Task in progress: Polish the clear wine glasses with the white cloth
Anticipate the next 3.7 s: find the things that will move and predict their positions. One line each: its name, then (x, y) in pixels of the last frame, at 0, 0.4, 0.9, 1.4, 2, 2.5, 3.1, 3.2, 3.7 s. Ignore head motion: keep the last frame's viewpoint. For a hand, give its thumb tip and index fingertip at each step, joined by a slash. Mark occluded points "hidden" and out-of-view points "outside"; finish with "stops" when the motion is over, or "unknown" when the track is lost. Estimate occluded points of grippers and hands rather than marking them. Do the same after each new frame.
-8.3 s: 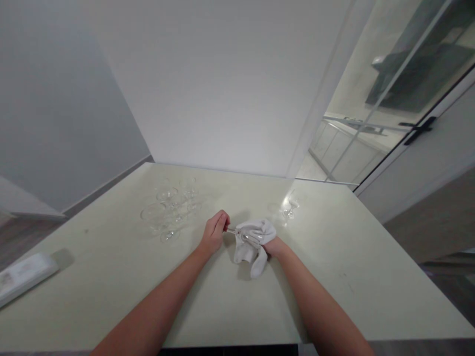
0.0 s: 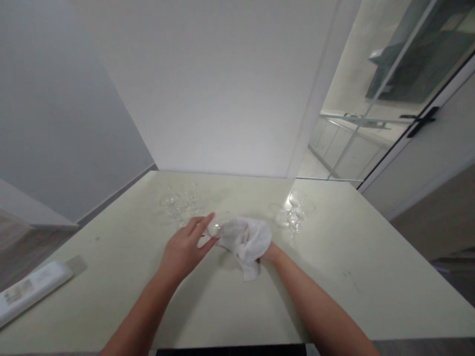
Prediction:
white cloth: (249, 241) (250, 241) (251, 241) (253, 241) (249, 241) (247, 249) (250, 252) stops
clear wine glass: (229, 232) (240, 235) (241, 235) (239, 234) (240, 237) (242, 241) (241, 242) (241, 243) (245, 247)
left hand: (215, 238)/(214, 221) (231, 237)/(230, 238) (229, 230)/(226, 234) (223, 230)/(225, 230) (221, 222)/(221, 235) (219, 228)/(220, 242) (215, 233)/(219, 245) (216, 230)/(220, 242) (220, 243)/(223, 252)

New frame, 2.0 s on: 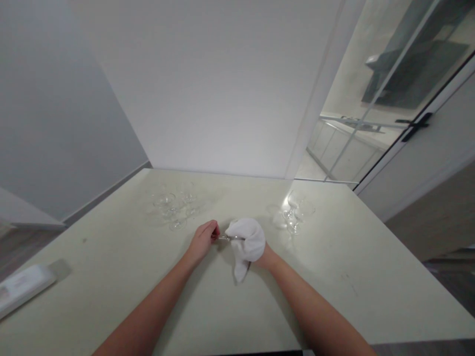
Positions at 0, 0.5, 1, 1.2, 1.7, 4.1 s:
white cloth: (247, 242) (245, 251) stops
clear wine glass: (237, 238) (239, 242) (239, 244) (239, 244) (242, 249) (237, 239)
left hand: (218, 222)/(218, 236) (216, 229)/(217, 243) (212, 234)/(216, 246) (213, 231)/(216, 244) (217, 245)/(220, 254) (233, 246)/(233, 224)
right hand: (233, 243)/(226, 236) (237, 244)/(235, 241) (236, 244)/(238, 245) (236, 244)/(237, 248) (238, 254)/(239, 252) (228, 256)/(226, 243)

